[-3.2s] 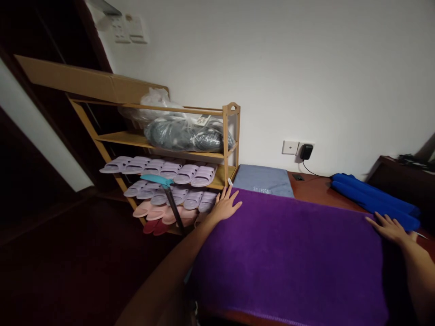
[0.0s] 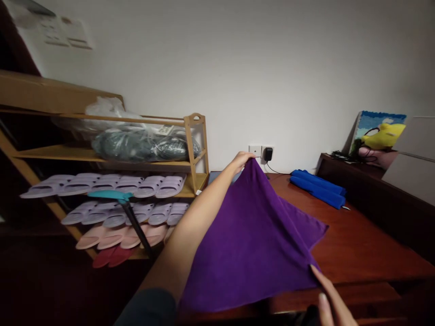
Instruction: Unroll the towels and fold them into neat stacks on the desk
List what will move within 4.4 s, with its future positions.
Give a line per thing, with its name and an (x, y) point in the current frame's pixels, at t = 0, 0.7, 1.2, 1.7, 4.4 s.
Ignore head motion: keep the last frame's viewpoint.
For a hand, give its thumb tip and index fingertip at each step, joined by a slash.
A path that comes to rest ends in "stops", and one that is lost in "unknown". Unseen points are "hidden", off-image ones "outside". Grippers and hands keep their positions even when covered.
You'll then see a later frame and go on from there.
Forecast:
purple towel: (255, 235) (264, 209) (271, 198) (266, 194) (254, 248)
left hand: (258, 158)/(254, 160) (210, 146)/(207, 144) (206, 145)/(207, 139) (201, 141)/(201, 142) (205, 192)/(199, 199)

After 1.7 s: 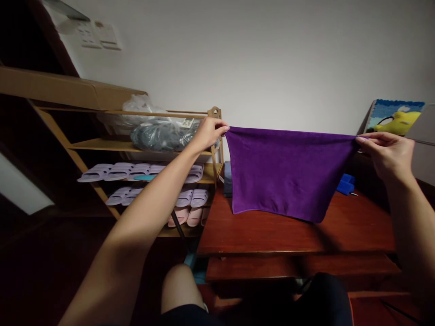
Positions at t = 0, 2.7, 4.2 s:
purple towel: (284, 174) (272, 219) (261, 227)
left hand: (228, 130)/(229, 131) (228, 175)/(224, 181) (258, 194)/(256, 186)
right hand: (354, 141)/(359, 136) (316, 184)/(320, 181) (258, 193)/(259, 185)

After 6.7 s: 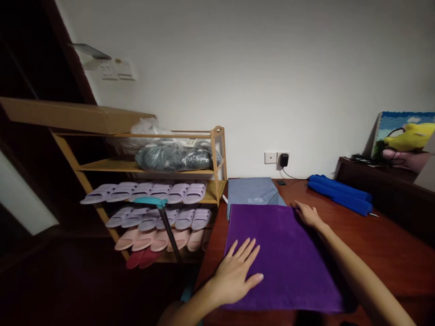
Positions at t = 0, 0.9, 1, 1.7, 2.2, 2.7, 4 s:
purple towel: (277, 254) (274, 253) (273, 253) (276, 252) (268, 245) (240, 248) (241, 251)
left hand: (261, 275)/(261, 246) (243, 204)/(243, 198) (243, 204)/(242, 200) (239, 204)/(236, 204) (223, 189)/(222, 191) (202, 193)/(202, 193) (205, 196)/(205, 197)
right hand: (296, 210)/(293, 203) (298, 212)/(297, 209) (297, 213)/(296, 208) (299, 207)/(303, 208) (307, 194)/(306, 193) (271, 200)/(274, 201) (275, 203)/(278, 206)

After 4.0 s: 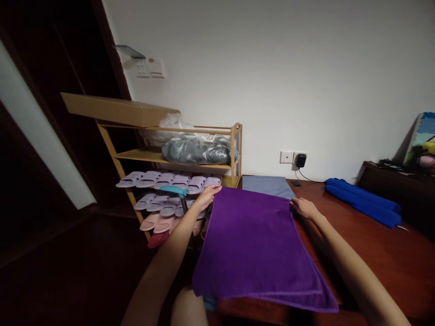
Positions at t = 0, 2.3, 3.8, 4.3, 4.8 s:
purple towel: (255, 244) (278, 259) (298, 190) (291, 194) (279, 208)
left hand: (223, 189)/(222, 190) (243, 205)/(245, 206) (234, 144)/(230, 145) (239, 148)/(237, 148) (251, 167)/(248, 169)
right hand: (290, 203)/(293, 205) (319, 219)/(316, 223) (399, 155)/(391, 156) (361, 152)/(358, 155) (317, 170)/(319, 177)

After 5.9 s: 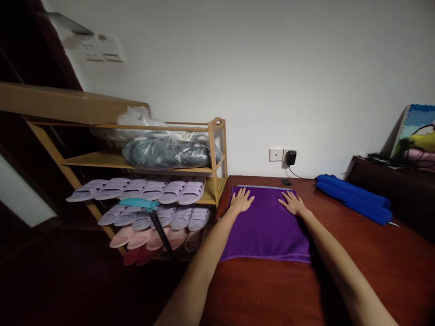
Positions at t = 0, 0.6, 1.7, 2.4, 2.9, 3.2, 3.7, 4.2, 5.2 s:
purple towel: (266, 223) (267, 222) (268, 224) (263, 210) (259, 202) stops
bright blue towel: (353, 203) (353, 203) (353, 203) (353, 203) (353, 203) (353, 203) (353, 203) (353, 204) (352, 225)
left hand: (254, 197)/(250, 191) (253, 235)/(252, 218) (264, 236)/(261, 219) (264, 223)/(257, 209) unknown
right hand: (279, 200)/(282, 193) (312, 240)/(314, 234) (289, 250)/(289, 229) (273, 226)/(276, 213) (266, 215)/(270, 204) (266, 214)/(269, 204) (308, 220)/(306, 210) (359, 219)/(370, 214) (347, 240)/(347, 224)

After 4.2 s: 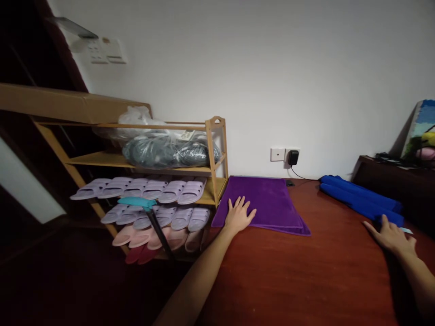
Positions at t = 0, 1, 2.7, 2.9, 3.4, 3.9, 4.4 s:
bright blue towel: (360, 206) (357, 229) (290, 288) (291, 284) (292, 302) (289, 296) outside
left hand: (255, 210)/(251, 202) (254, 211)/(250, 205) (281, 297)/(289, 263) (272, 278)/(278, 256) (251, 278)/(257, 261) (245, 243)/(244, 236) (239, 294)/(247, 284)
right hand: (366, 223)/(379, 218) (353, 245)/(353, 228) (336, 275)/(326, 252) (341, 293)/(330, 257) (347, 275)/(343, 275) (335, 256)/(332, 249) (341, 308)/(328, 274)

